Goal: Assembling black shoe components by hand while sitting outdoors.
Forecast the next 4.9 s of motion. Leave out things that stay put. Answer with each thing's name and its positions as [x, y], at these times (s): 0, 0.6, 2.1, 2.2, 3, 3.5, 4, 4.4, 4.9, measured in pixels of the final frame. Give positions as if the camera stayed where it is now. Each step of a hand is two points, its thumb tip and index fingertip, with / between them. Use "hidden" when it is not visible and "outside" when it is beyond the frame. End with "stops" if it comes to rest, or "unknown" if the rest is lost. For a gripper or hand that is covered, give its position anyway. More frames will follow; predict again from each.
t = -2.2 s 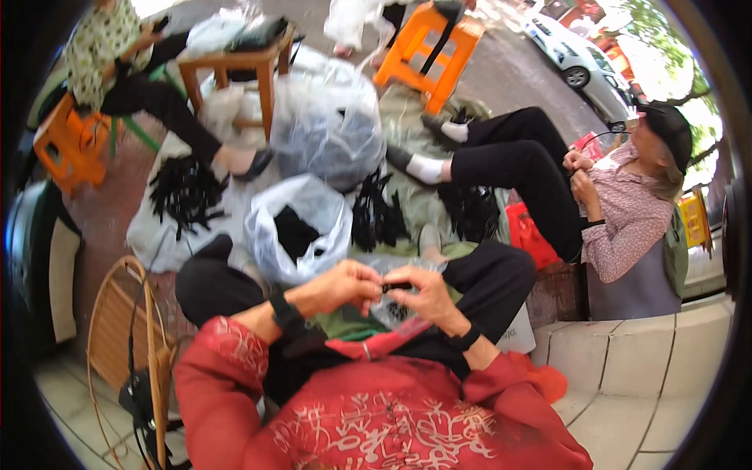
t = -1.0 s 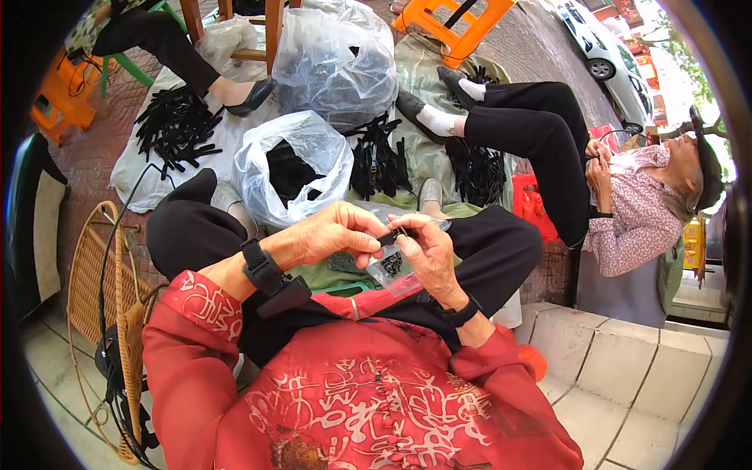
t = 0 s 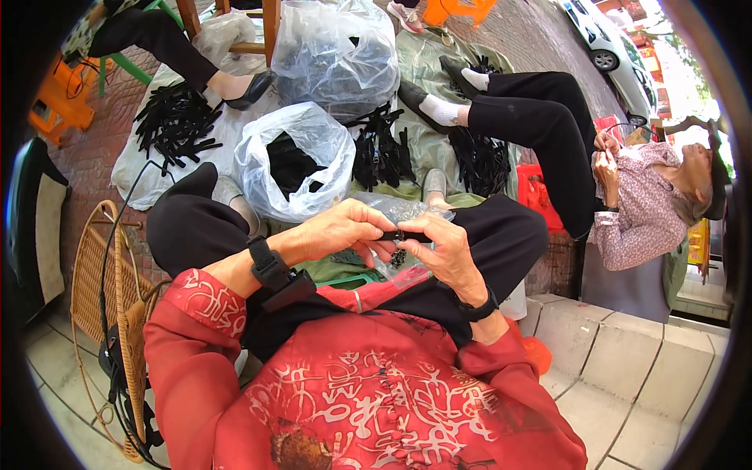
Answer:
black shoe strap with metal buckle: [399, 236] [399, 243] [379, 254] [380, 254] [382, 251] [378, 250] [377, 246] [380, 254] [274, 204]
left hand: [380, 231]/[396, 233] [387, 242]/[392, 242] [374, 252]/[374, 254] [374, 253]/[375, 255] [376, 248]/[376, 251] [370, 242]/[372, 245] [370, 241]/[374, 244] [359, 237]/[359, 241] [253, 215]/[257, 215]
right hand: [405, 244]/[406, 226] [394, 254]/[396, 235] [384, 257]/[386, 260] [385, 258]/[386, 261] [386, 256]/[390, 257] [380, 254]/[387, 253] [380, 249]/[386, 253] [397, 236]/[387, 230] [328, 213]/[324, 182]

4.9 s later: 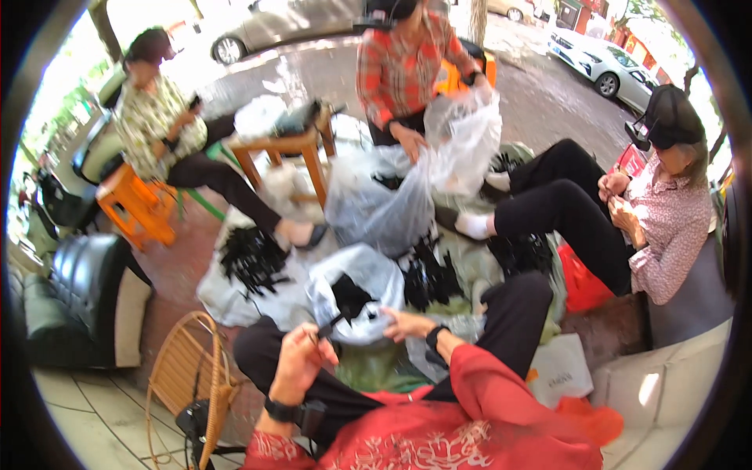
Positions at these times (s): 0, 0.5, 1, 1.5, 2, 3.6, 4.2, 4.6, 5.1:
black shoe strap with metal buckle: [327, 329] [336, 337] [326, 345] [375, 298] [411, 308] [406, 309] [416, 316] stops
bluish-white plastic bag of black straps: [355, 294] [351, 293] [356, 281] [372, 271] [362, 268] stops
left hand: [312, 336]/[316, 336] [314, 349]/[322, 351] [316, 352]/[325, 351] [351, 309]/[357, 310] [388, 309]/[391, 310] [401, 308]/[402, 312] [407, 317]/[407, 320] stops
right hand: [384, 334]/[380, 308] [387, 304]/[386, 308] [394, 291]/[392, 290] [405, 296]/[411, 282] [416, 320]/[420, 299] [413, 315]/[407, 299] [419, 324]/[409, 308] [420, 321]/[411, 312] [418, 318]/[413, 313]

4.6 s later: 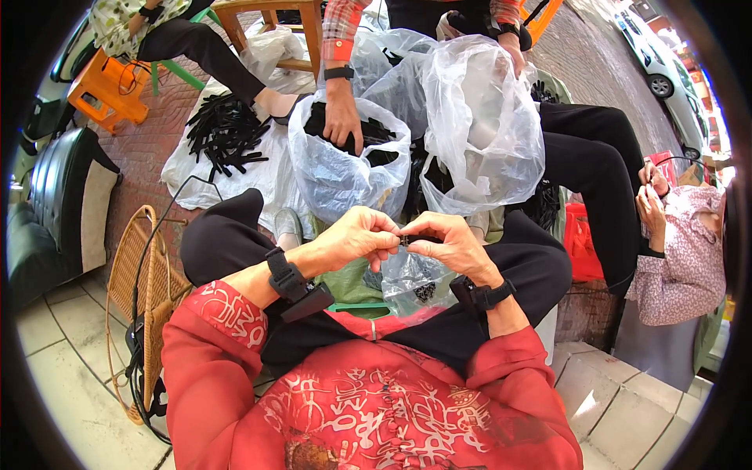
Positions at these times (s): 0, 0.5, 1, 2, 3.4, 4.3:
black shoe strap with metal buckle: [405, 240] [402, 240] [398, 243] [393, 242] [404, 249] [402, 260]
left hand: [399, 239]/[398, 243] [396, 238]/[398, 237] [392, 243]/[394, 243] [390, 243]/[391, 243] [390, 240]/[395, 249] [393, 259]/[394, 262]
right hand: [410, 249]/[402, 233] [409, 244]/[404, 234] [403, 245]/[401, 247] [398, 244]/[398, 247] [412, 248]/[409, 245] [410, 258]/[408, 255]

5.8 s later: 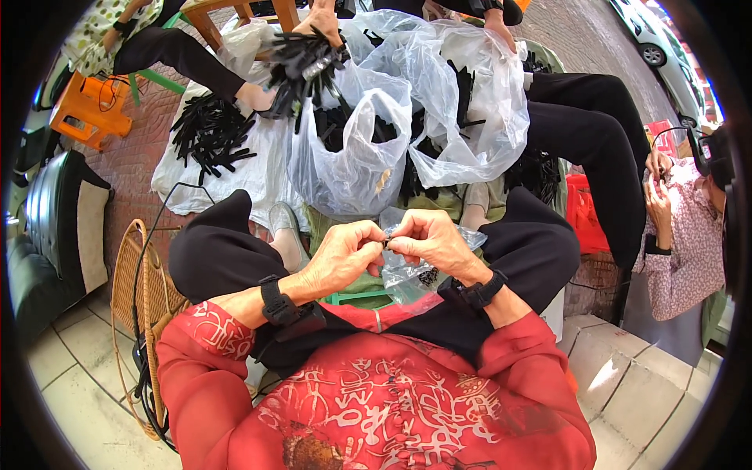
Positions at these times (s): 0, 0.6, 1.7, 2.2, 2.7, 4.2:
black shoe strap with metal buckle: [387, 242] [388, 243] [388, 244] [388, 242] [386, 248] [387, 226]
left hand: [381, 247]/[384, 248] [391, 249]/[390, 245] [380, 239]/[387, 245] [384, 246]/[387, 241] [383, 247]/[384, 244] [379, 221]/[379, 220]
right hand: [392, 243]/[398, 243] [397, 242]/[397, 241] [399, 244]/[396, 240] [396, 244]/[394, 238] [395, 247]/[391, 243] [395, 233]/[409, 225]

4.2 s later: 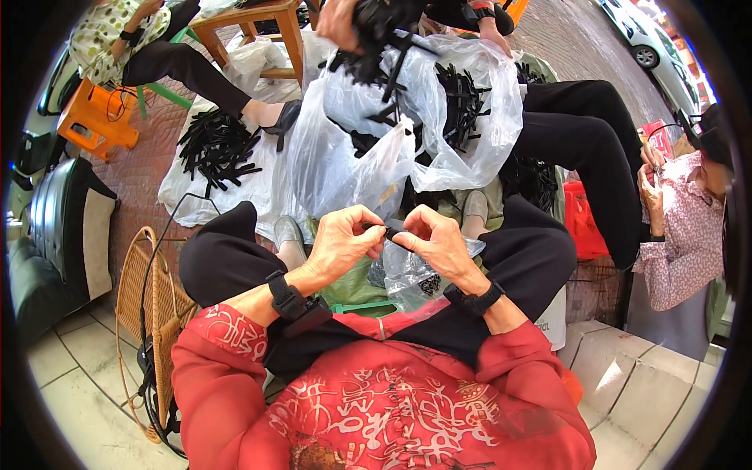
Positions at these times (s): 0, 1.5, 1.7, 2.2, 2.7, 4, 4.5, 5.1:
black shoe strap with metal buckle: [389, 234] [405, 257] [402, 258] [412, 267] [402, 284] [410, 245] [412, 235] [410, 205]
left hand: [381, 229]/[382, 228] [399, 277]/[396, 251] [398, 279]/[391, 261] [396, 268]/[392, 264] [394, 290]/[394, 294] [401, 251]/[401, 265] [404, 243]/[409, 250] [408, 221]/[414, 230]
right hand: [397, 239]/[410, 232] [404, 259]/[405, 260] [403, 263]/[397, 266] [404, 266]/[409, 271] [413, 277]/[415, 281] [407, 248]/[408, 251] [413, 233]/[416, 238] [435, 214]/[432, 201]

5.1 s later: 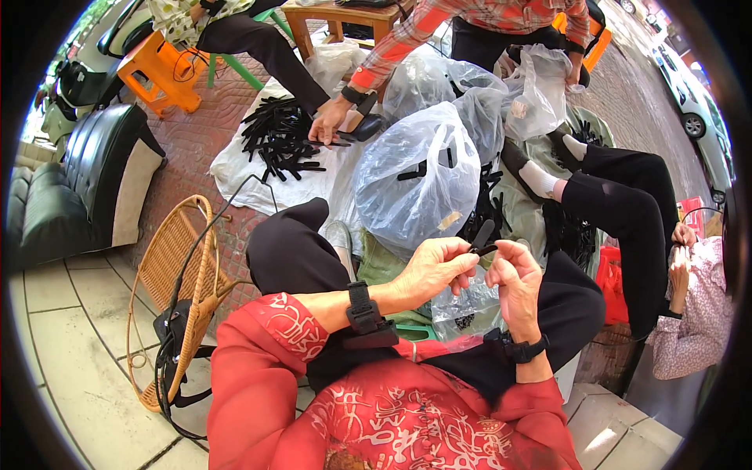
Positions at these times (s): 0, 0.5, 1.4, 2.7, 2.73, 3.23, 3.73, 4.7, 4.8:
black shoe strap with metal buckle: [479, 244] [474, 274] [450, 295] [469, 286] [469, 286] [468, 277] [471, 277] [465, 286] [465, 285]
left hand: [476, 259]/[478, 268] [475, 282]/[480, 280] [446, 305]/[455, 294] [464, 294]/[468, 280] [463, 294]/[467, 279] [463, 287]/[469, 271] [468, 284]/[473, 271] [461, 294]/[466, 283] [462, 294]/[467, 284]
right hand: [500, 258]/[499, 245] [490, 270]/[482, 268] [465, 283]/[452, 285] [489, 275]/[475, 284] [490, 275]/[475, 283] [491, 272]/[477, 275] [489, 275]/[483, 279] [481, 284]/[475, 289] [482, 284]/[476, 289]

